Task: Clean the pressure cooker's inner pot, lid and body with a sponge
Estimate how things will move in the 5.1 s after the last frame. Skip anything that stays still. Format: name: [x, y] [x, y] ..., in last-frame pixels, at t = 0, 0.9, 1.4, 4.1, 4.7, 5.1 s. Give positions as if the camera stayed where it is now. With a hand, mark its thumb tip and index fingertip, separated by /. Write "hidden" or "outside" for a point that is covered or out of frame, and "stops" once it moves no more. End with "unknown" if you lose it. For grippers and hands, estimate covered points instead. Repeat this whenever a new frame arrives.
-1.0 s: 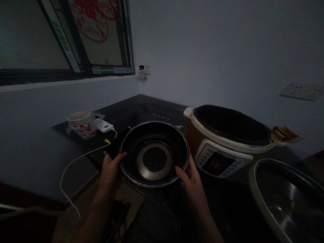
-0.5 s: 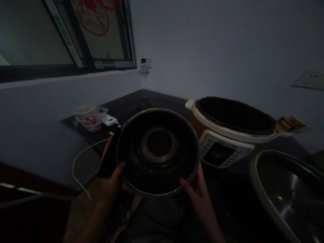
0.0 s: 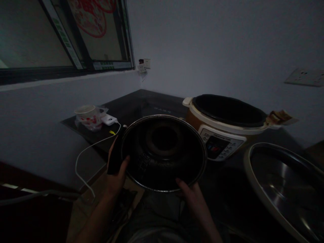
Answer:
black inner pot: [164, 153] [156, 151] [159, 149] [163, 147] [164, 147] [161, 144]
dark sponge with white edge: [116, 154] [162, 171] [170, 167] [169, 166] [152, 160] [157, 157]
left hand: [128, 154]/[120, 142] [166, 191]/[170, 169] [177, 170]/[183, 161] [172, 185]/[180, 165] [165, 175]/[163, 164] [168, 166]/[170, 160]
right hand: [177, 176]/[180, 166] [171, 178]/[176, 164] [171, 177]/[176, 163] [179, 170]/[176, 162] [186, 165]/[187, 159] [187, 167]/[197, 155]

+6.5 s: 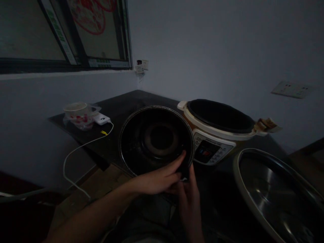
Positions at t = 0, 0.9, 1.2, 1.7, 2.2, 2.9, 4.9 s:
black inner pot: [157, 144] [153, 149] [151, 150] [151, 153] [149, 152] [152, 150] [159, 150]
dark sponge with white edge: [181, 169] [164, 175] [178, 164] [167, 134] [164, 138] [183, 152] [144, 135]
left hand: [180, 175]/[186, 153] [173, 196]/[173, 169] [194, 180]/[189, 154] [168, 113]/[177, 116] [185, 140]/[187, 123] [189, 152]/[186, 133] [135, 149]/[145, 147]
right hand: [178, 177]/[190, 163] [175, 183]/[189, 169] [175, 188]/[182, 169] [173, 185]/[186, 172] [171, 182]/[185, 170] [174, 182]/[188, 168] [175, 180]/[188, 169]

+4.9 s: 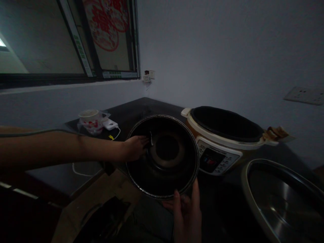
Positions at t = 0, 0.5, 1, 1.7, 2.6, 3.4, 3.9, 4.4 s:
black inner pot: [162, 156] [162, 157] [157, 161] [157, 165] [160, 163] [160, 164] [160, 164] [163, 165]
dark sponge with white edge: [148, 141] [156, 129] [140, 172] [152, 179] [144, 130] [142, 137] [166, 129] hidden
left hand: [139, 154]/[149, 153] [150, 134]/[158, 133] [135, 188]/[148, 180] [148, 207]/[162, 187] [132, 142]/[153, 142] [134, 148]/[148, 145] [154, 136]/[172, 136] unknown
right hand: [177, 188]/[192, 177] [177, 189]/[192, 179] [175, 195]/[190, 183] [176, 187]/[187, 176] [179, 185]/[188, 172] [177, 189]/[179, 176] [177, 188]/[180, 176] [177, 191]/[180, 180]

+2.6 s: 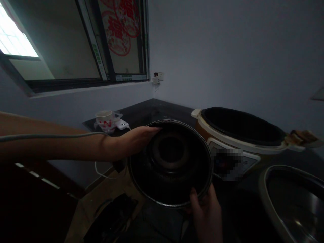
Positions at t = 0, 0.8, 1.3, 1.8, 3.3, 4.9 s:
dark sponge with white edge: [155, 130] [153, 137] [177, 130] hidden [196, 170] [198, 168]
left hand: [144, 141]/[163, 142] [146, 147]/[158, 145] [165, 137]/[182, 137] unknown
right hand: [190, 186]/[198, 174] [187, 190]/[189, 177] [187, 190]/[190, 177] [187, 192]/[190, 181] [181, 189]/[184, 177] [181, 189]/[184, 176]

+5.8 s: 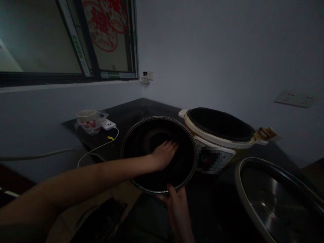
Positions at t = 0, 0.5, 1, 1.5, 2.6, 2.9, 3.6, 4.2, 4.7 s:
dark sponge with white edge: [171, 145] [150, 134] [148, 146] [148, 145] [148, 142] [168, 157] [165, 133] [144, 148] [159, 141]
left hand: [169, 157]/[178, 144] [146, 146]/[153, 135] [146, 154]/[150, 152] [146, 157]/[148, 155] [146, 154]/[146, 158] [169, 168]/[169, 168] [167, 134]/[170, 132] [139, 165]/[146, 164] [158, 143]/[161, 139]

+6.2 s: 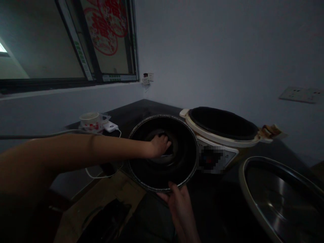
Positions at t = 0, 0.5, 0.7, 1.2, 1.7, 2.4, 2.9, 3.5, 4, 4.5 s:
dark sponge with white edge: [165, 147] [161, 149] [167, 142] [172, 147] [167, 152] [170, 154] [148, 147] [169, 135] [165, 134] [150, 169]
left hand: [164, 149]/[168, 145] [162, 158]/[166, 155] [168, 144]/[172, 140] [172, 155]/[178, 153] [165, 164]/[170, 164] [171, 167]/[173, 166] [141, 158]/[146, 162] [166, 141]/[175, 145] [159, 142]/[171, 142] [158, 169]/[159, 162]

